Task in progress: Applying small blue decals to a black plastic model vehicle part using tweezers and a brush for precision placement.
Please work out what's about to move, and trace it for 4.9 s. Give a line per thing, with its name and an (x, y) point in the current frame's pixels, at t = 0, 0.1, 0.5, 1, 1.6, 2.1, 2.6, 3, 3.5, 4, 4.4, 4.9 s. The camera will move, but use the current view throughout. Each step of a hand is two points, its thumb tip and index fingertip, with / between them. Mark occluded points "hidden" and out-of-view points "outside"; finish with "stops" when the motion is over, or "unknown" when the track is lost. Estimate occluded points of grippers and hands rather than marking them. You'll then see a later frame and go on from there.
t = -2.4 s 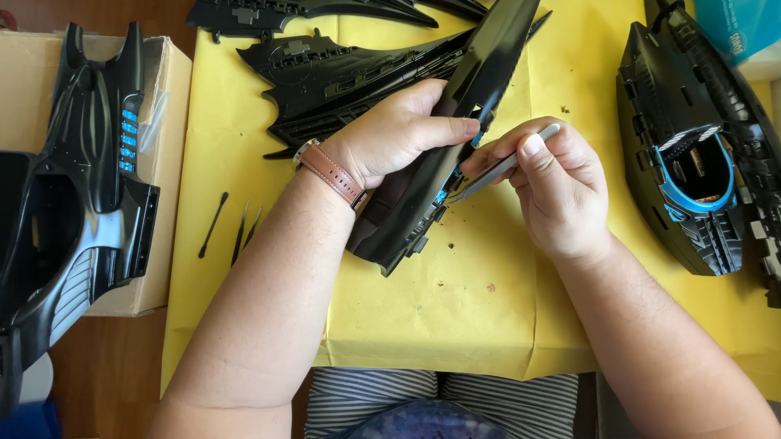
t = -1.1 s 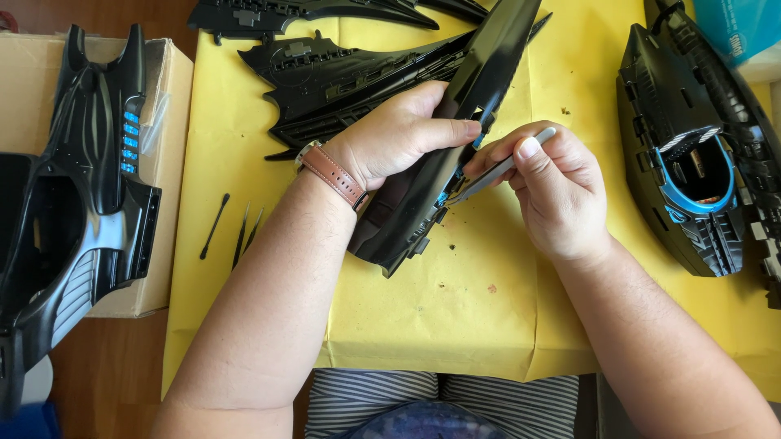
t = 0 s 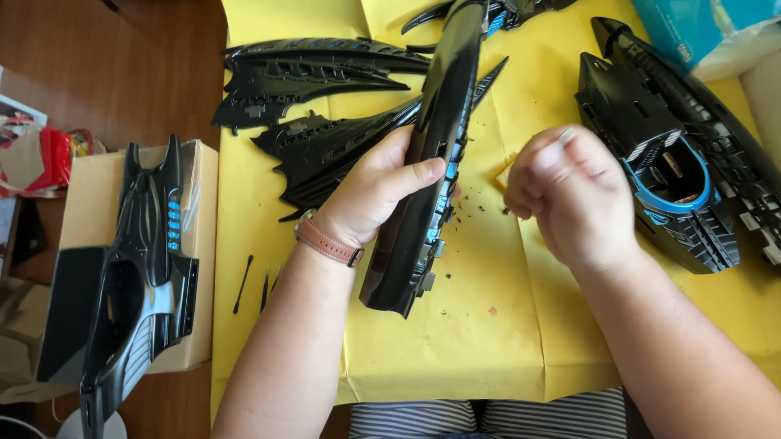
long black model hull piece with blue accents: (432, 152) (434, 148) (420, 140) (410, 134) (412, 136) (418, 142) (434, 157) (430, 165) (418, 172) stops
silver curved tweezers: (555, 146) (517, 186) (463, 229) (464, 223) (461, 228) (549, 175) (563, 205) (529, 189) (471, 241) (463, 226) (462, 225) (470, 216)
left hand: (444, 165)/(446, 151) (444, 162)/(445, 144) (450, 164)/(432, 124) (443, 152)/(408, 125) (446, 156)/(408, 133) (444, 151)/(433, 120) (444, 177)/(450, 145) (437, 175)/(453, 156) (431, 169)/(444, 162) (427, 165)/(430, 164) stops
right hand: (538, 153)/(538, 177) (487, 202)/(485, 201) (455, 231)/(450, 225) (453, 228)/(453, 225) (453, 230)/(451, 227) (561, 139)/(534, 162) (608, 127)/(547, 161) (568, 170)/(539, 170) (501, 234)/(502, 233) (489, 225)/(496, 218) (484, 224)/(494, 222) (490, 218)/(505, 209)

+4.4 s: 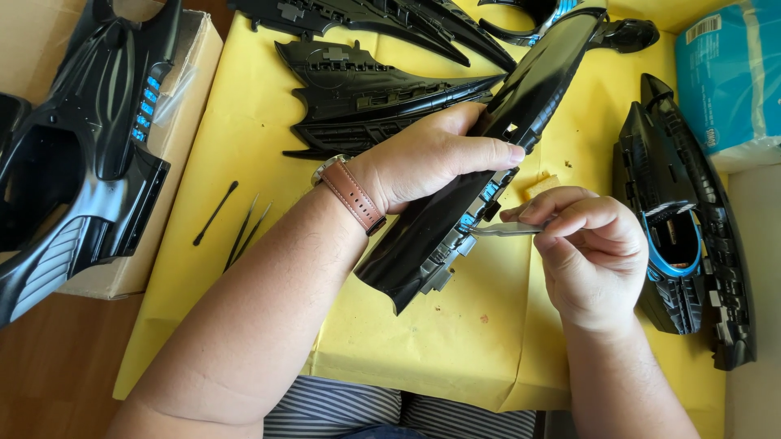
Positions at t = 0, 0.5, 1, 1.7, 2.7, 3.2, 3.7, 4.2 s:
right hand: (542, 236)/(553, 237) (546, 231)/(566, 228) (539, 235)/(558, 232) (540, 234)/(557, 233) (551, 232)/(575, 230) (542, 232)/(563, 231) stops

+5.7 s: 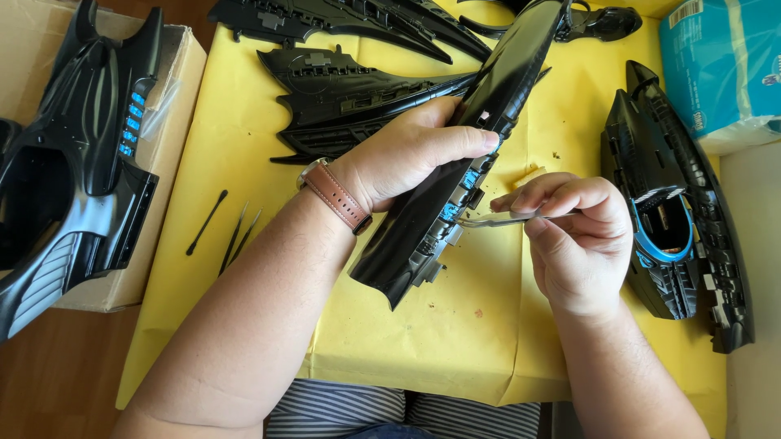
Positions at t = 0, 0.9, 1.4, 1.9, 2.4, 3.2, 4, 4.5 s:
long black model hull piece with blue accents: (469, 141) (464, 151) (460, 151) (459, 151) (459, 151) (486, 130) (488, 132) (474, 110)
silver curved tweezers: (508, 219) (499, 202) (502, 203) (500, 200) (498, 199) (534, 213) (503, 222) (568, 173)
left hand: (494, 137)/(483, 142) (489, 166)/(481, 151) (490, 164)/(481, 150) (490, 162)/(476, 148) (489, 161)/(475, 149) (513, 157)/(500, 125) (507, 165)/(495, 134) (504, 136)/(492, 87)
right hand: (532, 221)/(551, 216) (522, 187)/(531, 180) (518, 193)/(532, 187) (515, 187)/(527, 186) (515, 183)/(529, 183) (506, 212)/(506, 199) (476, 227)/(486, 209) (548, 176)/(538, 166)

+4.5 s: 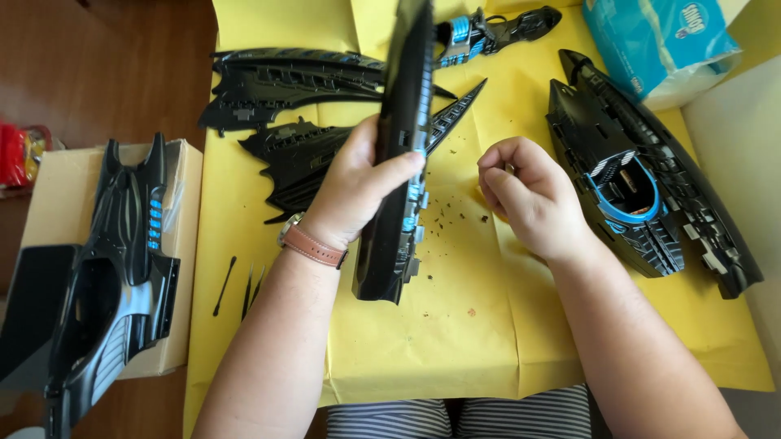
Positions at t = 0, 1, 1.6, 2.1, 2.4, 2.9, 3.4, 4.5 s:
long black model hull piece with blue accents: (403, 144) (371, 116) (390, 128) (394, 130) (392, 134) (394, 132) (396, 130) (400, 130)
silver curved tweezers: (509, 169) (519, 253) stops
small yellow square sponge: (489, 184) (505, 193) (458, 215) (442, 229) (443, 224) (455, 212) (451, 208) (454, 204)
left hand: (429, 158)/(415, 121) (396, 124)/(382, 102) (417, 140)/(400, 116) (423, 146)/(405, 118) (423, 144)/(405, 120) (424, 148)/(406, 118) (427, 145)/(409, 117) (427, 141)/(408, 112)
right hand: (493, 177)/(481, 171) (482, 206)/(500, 185) (447, 205)/(444, 201) (429, 218)/(424, 212) (431, 213)/(428, 204) (444, 217)/(438, 203) (437, 216)/(434, 205) (438, 213)/(436, 208)

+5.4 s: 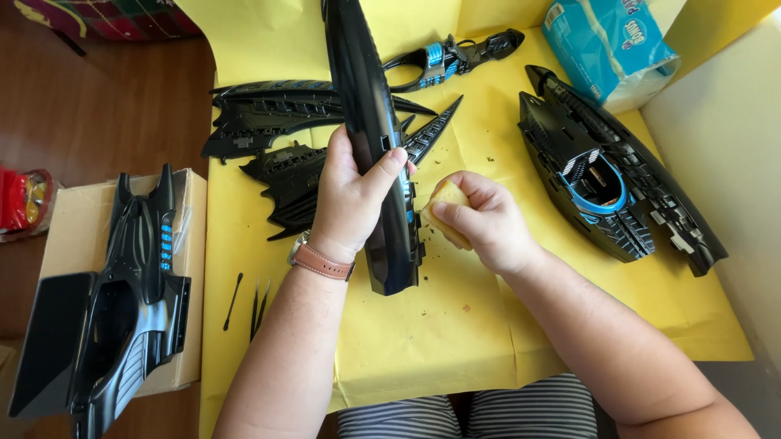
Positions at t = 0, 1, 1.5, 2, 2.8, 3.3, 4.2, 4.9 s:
long black model hull piece with blue accents: (376, 141) (379, 145) (376, 142) (370, 143) (348, 144) (354, 137) (361, 129) (340, 133)
small yellow square sponge: (447, 211) (439, 205) (438, 201) (480, 187) stops
green-handled brush: (598, 279) (598, 279) (598, 279) hidden hidden hidden hidden (565, 254)
left hand: (403, 150)/(382, 128) (406, 148)/(385, 122) (396, 146)/(380, 128) (358, 142)/(371, 124) (338, 156)/(358, 129) (351, 156)/(361, 131) (366, 141)/(363, 129) (335, 136)/(345, 124)
right hand: (436, 207)/(433, 204) (431, 203)/(432, 195) (424, 212)/(423, 204) (476, 179)/(478, 158) (507, 148)/(492, 153) (501, 169)/(487, 186) (537, 144)/(493, 144) (579, 275)/(581, 249)

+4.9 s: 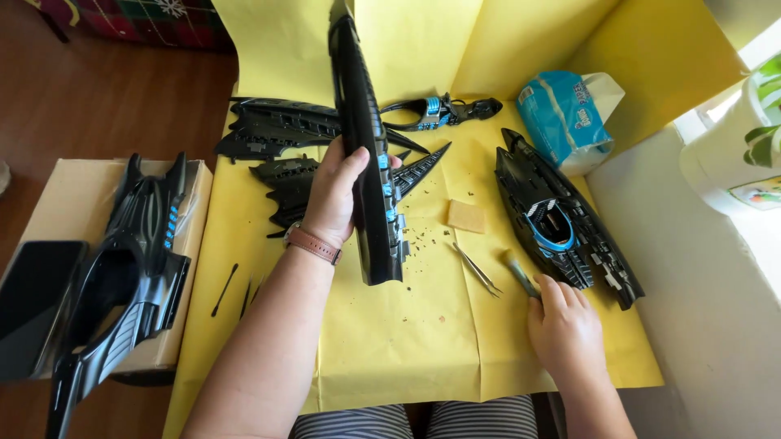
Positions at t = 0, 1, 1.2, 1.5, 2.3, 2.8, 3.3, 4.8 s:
long black model hull piece with blue accents: (369, 149) (396, 174) (395, 175) (394, 166) (390, 155) (385, 153) (384, 143) (411, 168)
green-handled brush: (527, 283) (482, 197) (483, 203) (482, 203) (465, 239) (463, 242) (423, 284) (509, 90)
left hand: (367, 149)/(372, 143) (407, 173)/(409, 163) (407, 174)/(409, 162) (407, 171)/(407, 162) (403, 164)/(398, 159) (398, 166)/(392, 158) (403, 165)/(396, 154) (421, 193)/(424, 175)
right hand: (539, 300)/(541, 278) (464, 189)/(464, 176) (458, 192)/(455, 182) (463, 191)/(461, 184) (436, 228)/(435, 225) (443, 227)/(440, 222) (408, 275)/(409, 274) (490, 81)/(483, 85)

